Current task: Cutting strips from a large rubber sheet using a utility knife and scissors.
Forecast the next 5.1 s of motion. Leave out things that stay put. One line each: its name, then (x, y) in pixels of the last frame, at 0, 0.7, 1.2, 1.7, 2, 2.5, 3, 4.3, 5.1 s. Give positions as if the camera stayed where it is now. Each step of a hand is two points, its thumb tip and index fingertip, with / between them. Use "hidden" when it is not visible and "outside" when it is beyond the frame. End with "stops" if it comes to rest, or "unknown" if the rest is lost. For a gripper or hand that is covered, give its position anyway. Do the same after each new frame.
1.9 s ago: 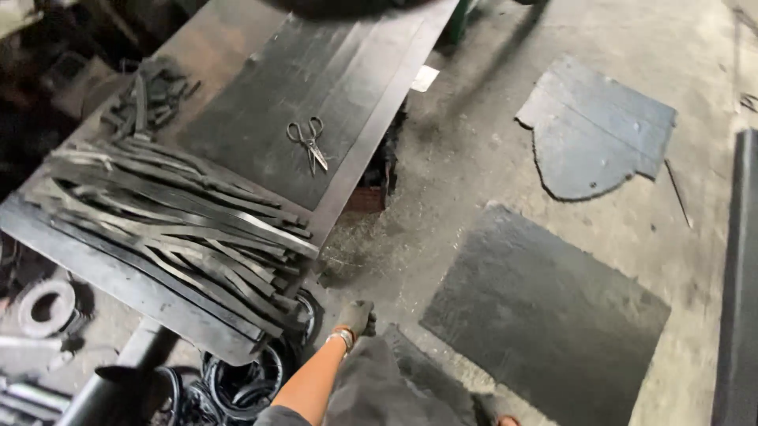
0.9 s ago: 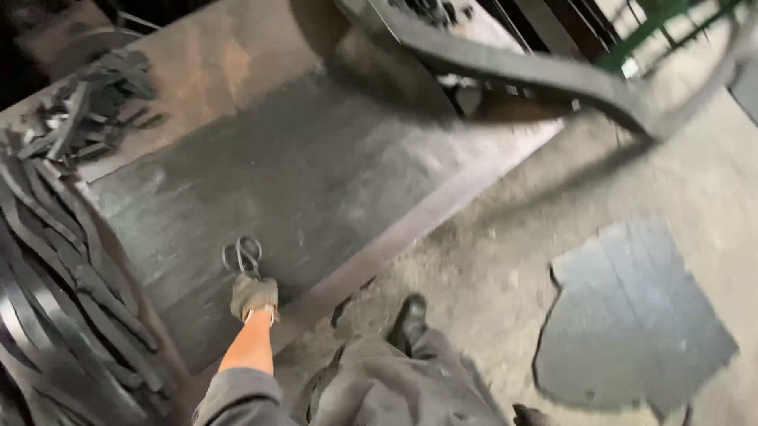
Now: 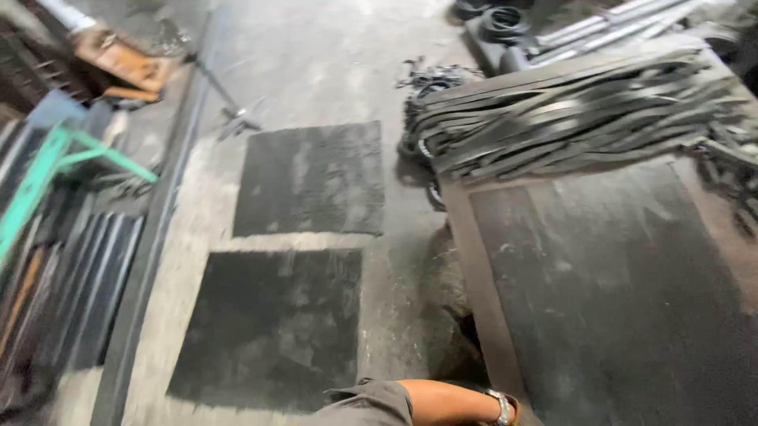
large black rubber sheet: (622, 308) (622, 308) (600, 329) (582, 307) (570, 302) (571, 318) (584, 365) (597, 412) (590, 407)
left hand: (536, 425)/(528, 410) outside (513, 365)/(509, 388) (489, 338)/(479, 343) (470, 333)/(464, 341) (463, 329)/(459, 336) outside outside outside

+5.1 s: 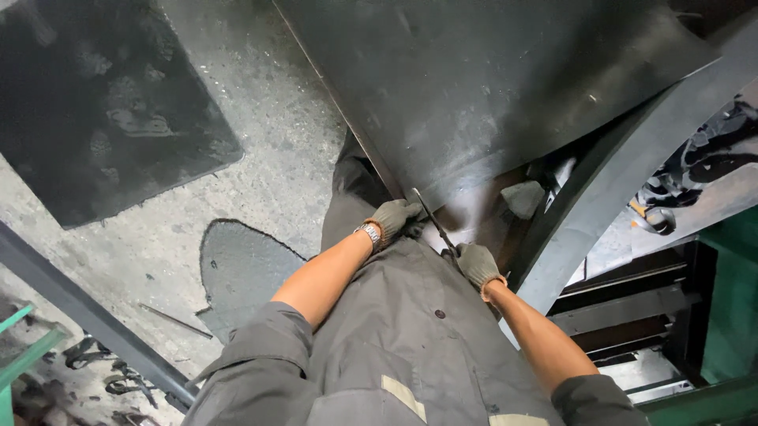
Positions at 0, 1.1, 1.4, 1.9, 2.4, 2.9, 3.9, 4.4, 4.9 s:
metal scissors with black handles: (439, 228) (434, 216) (432, 210) (421, 195) (416, 189) (415, 187) (402, 169) (400, 152) (402, 159)
large black rubber sheet: (486, 71) (486, 64) (486, 63) (478, 59) (486, 62) (485, 55) (475, 42) (483, 38) (482, 34)
long narrow black rubber strip: hidden (420, 207) (419, 203) (416, 208) (410, 199) (406, 195) (397, 192) (400, 192) (398, 175)
left hand: (419, 204)/(417, 217) (405, 176)/(404, 183) (405, 172)/(403, 181) (405, 180)/(408, 189) (388, 154)/(391, 161) (384, 154)/(390, 156) (373, 134)/(371, 138) (385, 140)/(388, 147) (368, 120)/(369, 127)
right hand: (445, 253)/(459, 257) (429, 232)/(444, 239) (435, 230)/(447, 233) (426, 212)/(431, 220) (419, 207)/(424, 218) (421, 203)/(432, 211) (412, 185)/(419, 189) (402, 166)/(415, 180) (409, 174)/(418, 180)

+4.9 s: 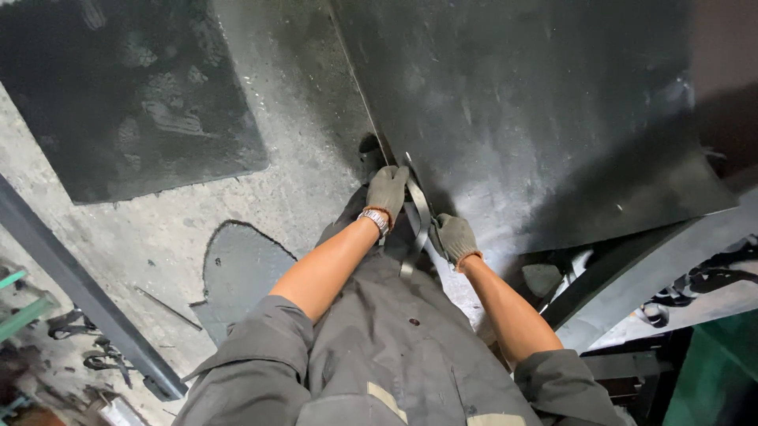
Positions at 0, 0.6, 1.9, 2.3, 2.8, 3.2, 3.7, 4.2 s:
metal scissors with black handles: (426, 204) (431, 188) (415, 158) (414, 157) (413, 158) (407, 129) (407, 133) (409, 126)
large black rubber sheet: (527, 112) (533, 102) (534, 88) (532, 83) (530, 80) (531, 70) (532, 71) (535, 64)
long narrow black rubber strip: (423, 221) (425, 205) (421, 190) (415, 176) (415, 173) (410, 165) (398, 148) (394, 116)
left hand: (405, 166)/(402, 170) (418, 173)/(417, 183) (410, 152)/(409, 163) (393, 116)/(390, 127) (391, 114)/(386, 119) (397, 115)/(397, 125) (383, 86)/(380, 91) (386, 87)/(386, 98)
right hand: (431, 220)/(437, 225) (432, 208)/(442, 218) (421, 184)/(429, 190) (416, 180)/(426, 185) (418, 185)/(426, 187) (409, 152)/(419, 160) (409, 152)/(417, 159) (400, 145)/(416, 156)

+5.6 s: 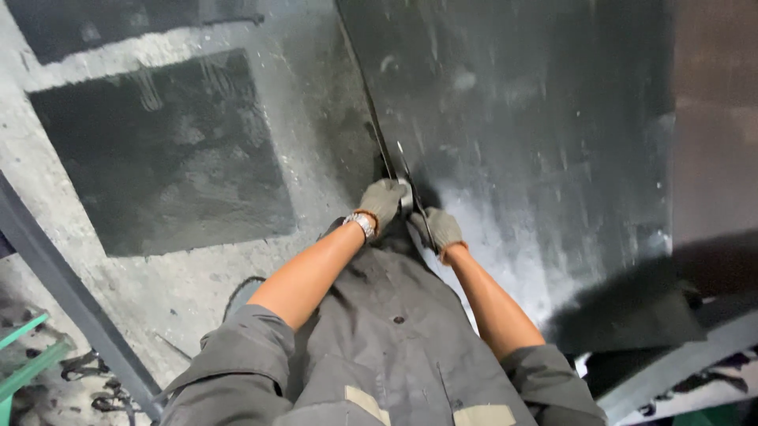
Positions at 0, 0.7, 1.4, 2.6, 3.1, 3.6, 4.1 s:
metal scissors with black handles: (416, 195) (414, 203) (417, 191) (416, 176) (418, 179) stops
large black rubber sheet: (527, 160) (531, 163) (533, 166) (536, 164) (541, 164) (542, 168) (548, 186)
long narrow black rubber strip: (405, 199) (403, 208) (405, 192) stops
left hand: (403, 184)/(399, 188) (396, 164)/(392, 171) (402, 158)/(399, 166) (406, 156)/(402, 169) (400, 130)/(396, 138) (400, 145)/(396, 151) (403, 148)/(399, 154)
right hand: (410, 215)/(423, 227) (413, 221)/(423, 227) (410, 209)/(426, 218) (411, 194)/(424, 203) (410, 196)/(425, 206) (411, 206)/(426, 212) (412, 205)/(426, 210)

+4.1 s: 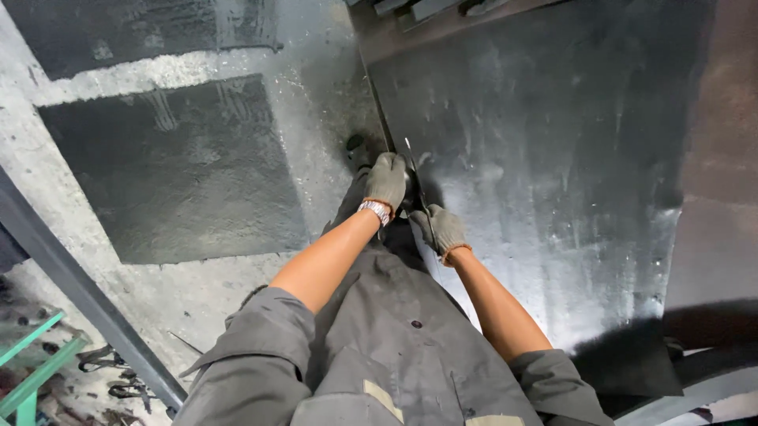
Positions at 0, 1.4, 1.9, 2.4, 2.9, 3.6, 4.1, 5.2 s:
metal scissors with black handles: (420, 192) (427, 175) (425, 175) (423, 156) (424, 154) (423, 144) (482, 140) (442, 160)
large black rubber sheet: (547, 189) (560, 217) (572, 227) (574, 237) (579, 238) (586, 247) (595, 217) (595, 217)
long narrow black rubber strip: (410, 195) (416, 186) (411, 173) (407, 186) (404, 177) (403, 180) (408, 166) outside
left hand: (402, 156)/(398, 162) (413, 153)/(409, 157) (408, 136)/(404, 141) (409, 149)/(407, 154) (405, 114)/(403, 119) (408, 119)/(404, 122) (411, 126)/(407, 127) (317, 137)/(314, 128)
right hand: (413, 213)/(428, 217) (422, 197)/(436, 205) (422, 201)/(434, 206) (417, 183)/(430, 191) (418, 180)/(433, 188) (419, 169)/(432, 177) (466, 165)/(481, 169) outside

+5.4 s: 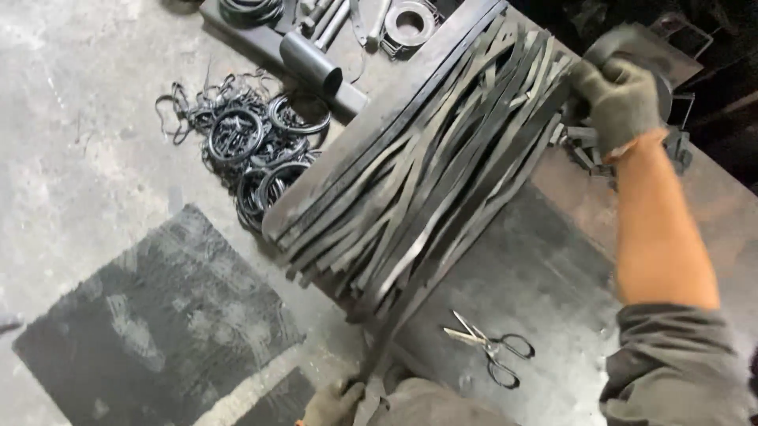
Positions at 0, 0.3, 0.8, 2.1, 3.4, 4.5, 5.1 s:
metal scissors with black handles: (489, 347) (489, 347) (491, 339) outside outside outside outside
large black rubber sheet: (533, 319) (533, 319) (533, 319) (533, 319) (437, 307) (580, 345) (597, 353)
long narrow black rubber strip: (462, 225) (452, 159) (429, 185) hidden hidden hidden hidden
left hand: (362, 384)/(359, 379) (378, 310)/(376, 307) (380, 304)/(374, 304) (426, 425)/outside (474, 422)/outside outside outside
right hand: (582, 59)/(575, 66) (566, 22)/(571, 30) (468, 347)/(489, 320) outside outside outside outside

